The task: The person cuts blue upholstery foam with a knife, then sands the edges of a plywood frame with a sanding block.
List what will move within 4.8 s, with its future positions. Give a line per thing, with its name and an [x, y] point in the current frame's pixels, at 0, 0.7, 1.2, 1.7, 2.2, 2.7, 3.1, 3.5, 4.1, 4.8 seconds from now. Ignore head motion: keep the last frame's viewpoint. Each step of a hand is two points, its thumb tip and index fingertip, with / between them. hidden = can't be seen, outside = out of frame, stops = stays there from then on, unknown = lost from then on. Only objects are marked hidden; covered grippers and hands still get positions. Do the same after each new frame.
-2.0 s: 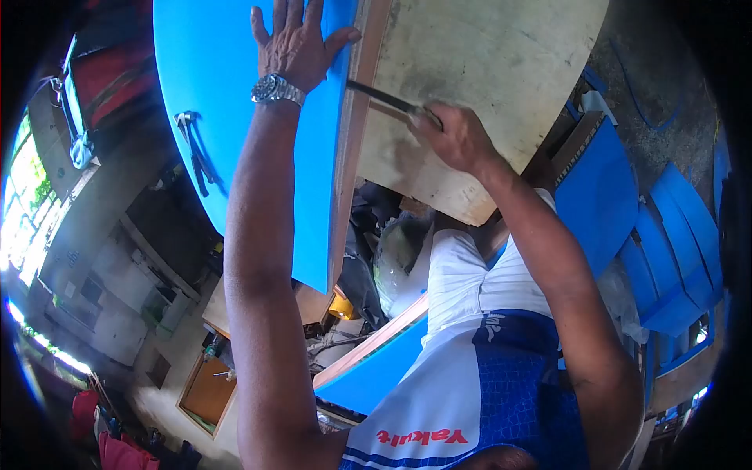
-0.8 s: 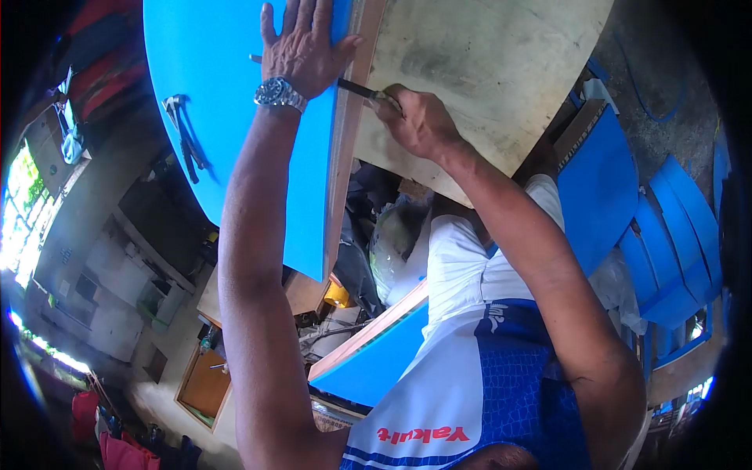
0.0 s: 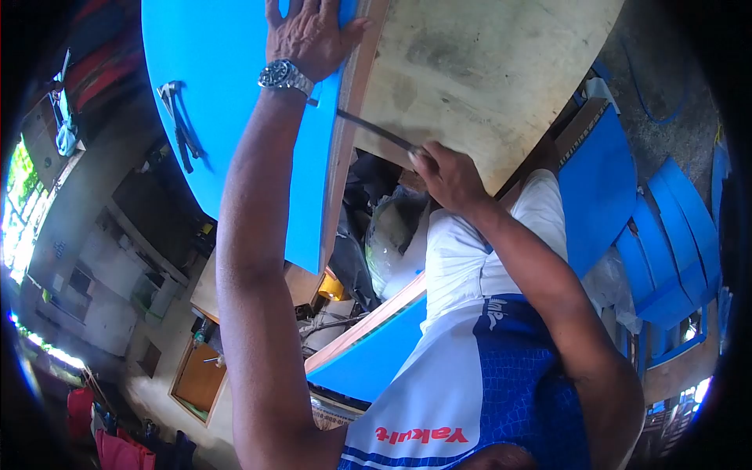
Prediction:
long-bladed knife: [376, 129] [381, 147] [553, 221] [542, 191] [477, 225] [396, 165] [368, 146] [348, 134] [350, 154] [339, 148]
long blue foam strip: [348, 18] [348, 18] [348, 18] outside [365, 57] [365, 57] [365, 57] [345, 63] [322, 83] [330, 82]
left hand: [365, 21]/outside [345, 25]/outside [352, 78]/[317, 71] [281, 68]/[280, 70] [281, 142]/[264, 124] [299, 222]/[276, 203] [293, 158]/[271, 139] [329, 90]/[314, 68] [323, 93]/[323, 79] [326, 152]/[326, 130]
right hand: [415, 155]/[421, 154] [425, 171]/[432, 172] [558, 275]/[556, 268] [549, 244]/[543, 242] [465, 267]/[462, 258] [412, 209]/[415, 204] [390, 183]/[395, 172] [366, 156]/[374, 147] [379, 185]/[386, 176] [367, 171]/[376, 162]

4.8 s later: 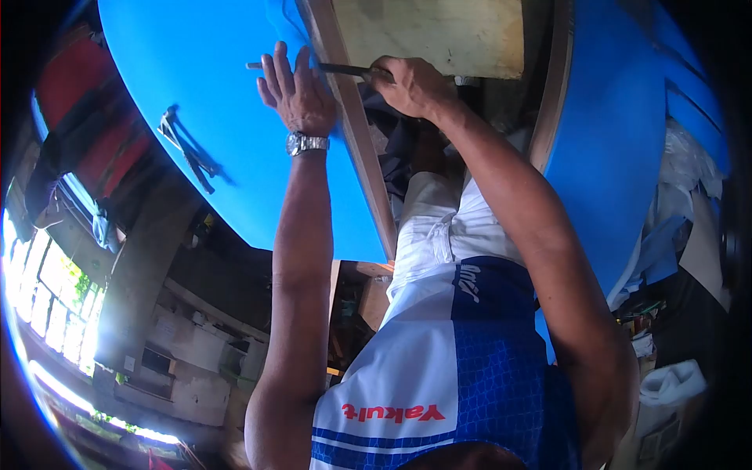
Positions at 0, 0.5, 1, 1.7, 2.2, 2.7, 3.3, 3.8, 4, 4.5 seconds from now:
long-bladed knife: [329, 68] [347, 75] [358, 88] [356, 96] [370, 116] [384, 135] [379, 147] [355, 141] [352, 144] [356, 160]
left hand: [315, 74]/[304, 52] [316, 78]/[311, 52] [316, 80]/[311, 56] [321, 99]/[313, 73] [321, 100]/[315, 73] [323, 99]/[316, 71] [302, 98]/[295, 72] [340, 130]/[327, 96] [340, 133]/[324, 96] [336, 127]/[324, 91]
right hand: [369, 76]/[377, 70] [388, 81]/[396, 74] [408, 101]/[418, 92] [400, 101]/[409, 93] [416, 121]/[422, 112] [430, 141]/[438, 137] [425, 149]/[431, 140] [381, 147]/[387, 139] [372, 148]/[379, 140] [372, 169]/[381, 162]

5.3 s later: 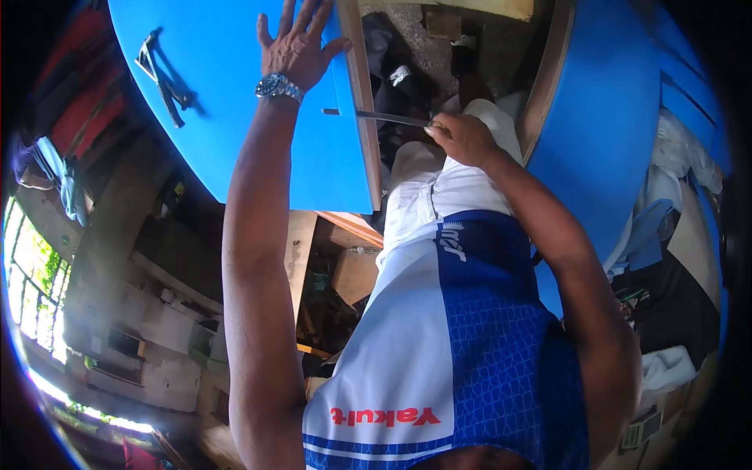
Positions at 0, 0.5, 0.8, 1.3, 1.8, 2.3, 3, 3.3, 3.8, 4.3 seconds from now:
long-bladed knife: [388, 117] [405, 114] [410, 110] [391, 99] [387, 102] [378, 115] [372, 111] [357, 103] [366, 123] [355, 116]
long blue foam strip: outside outside outside outside outside outside [338, 15] [335, 27] [343, 65] [338, 66]
left hand: [343, 44]/[326, 2] [304, 207]/[309, 208] [319, 186]/[328, 182] [317, 182]/[326, 177] [301, 192]/[275, 188] [299, 185]/[285, 169] [346, 68]/[324, 55] [346, 75]/[328, 73] [337, 62]/[327, 55] [338, 61]/[324, 56]
right hand: [430, 130]/[438, 127] [435, 129]/[447, 122] [431, 129]/[445, 120] [416, 113]/[430, 104] [413, 121]/[427, 115] [404, 145]/[407, 146] [397, 135]/[408, 124] [368, 114]/[381, 101] [401, 147]/[410, 136] [375, 132]/[387, 116]

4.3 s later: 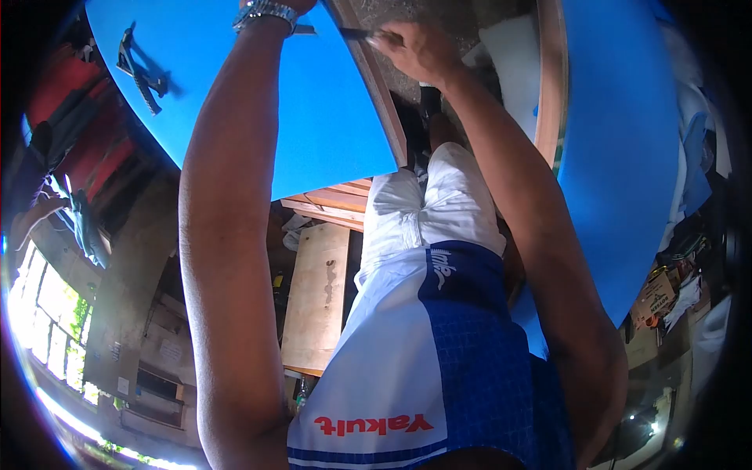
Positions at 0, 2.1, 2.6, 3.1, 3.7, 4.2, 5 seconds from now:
long-bladed knife: [343, 33] hidden hidden [372, 126] [456, 47] [484, 55] [369, 72]
long blue foam strip: [320, 12] hidden hidden hidden [292, 37] [242, 38] [361, 259]

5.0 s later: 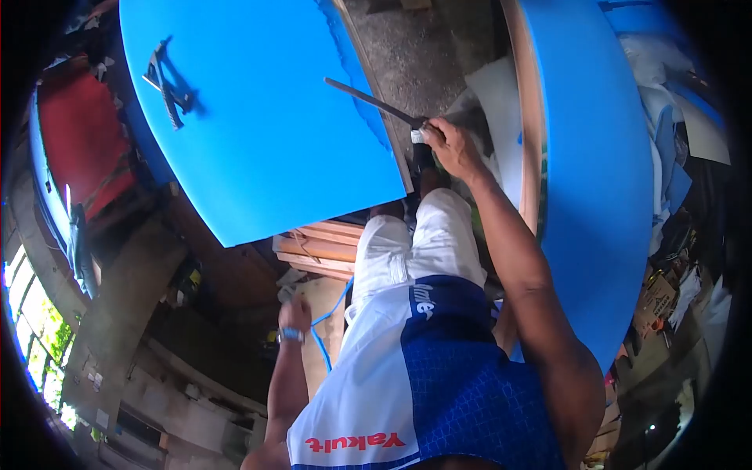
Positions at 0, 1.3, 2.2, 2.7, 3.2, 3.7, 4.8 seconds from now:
long-bladed knife: [380, 105] [365, 122] [369, 130] [394, 128] [428, 176] [399, 206] [392, 195]
left hand: [305, 299]/[302, 299] [373, 162]/[360, 158] [375, 171]/[362, 167] [374, 171]/[366, 167] [376, 170]/[375, 165] [413, 177]/[418, 172] [415, 197]/[420, 194]
right hand: [427, 133]/[429, 123] [413, 140]/[416, 135] [420, 146]/[423, 142] [434, 155]/[436, 149] [437, 219]/[429, 220] [388, 247]/[382, 241] [367, 227]/[368, 221]

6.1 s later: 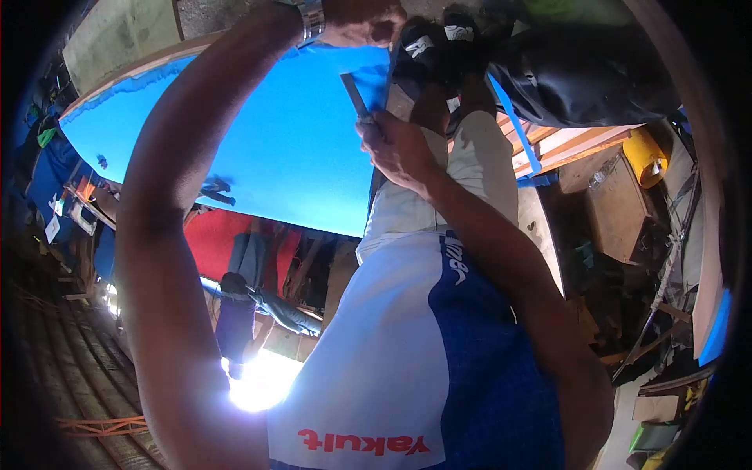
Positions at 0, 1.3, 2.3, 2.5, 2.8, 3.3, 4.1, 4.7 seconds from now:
long-bladed knife: [350, 88] [296, 85] [429, 8] outside outside [293, 111] [266, 190] [266, 190]
small blue foam offcut: [358, 56] [297, 38] [284, 217] hidden hidden hidden hidden hidden
left hand: [382, 38]/[387, 40] [373, 15]/[375, 12] [286, 195]/[285, 194] [382, 221]/[379, 220] [328, 194]/[321, 190] [211, 155]/[228, 135] [232, 84]/[270, 105] [159, 61]/[179, 81]
right hand: [362, 137]/[366, 140] [307, 125]/[311, 129] [445, 97]/[444, 80] outside outside [218, 132]/[211, 124] unknown

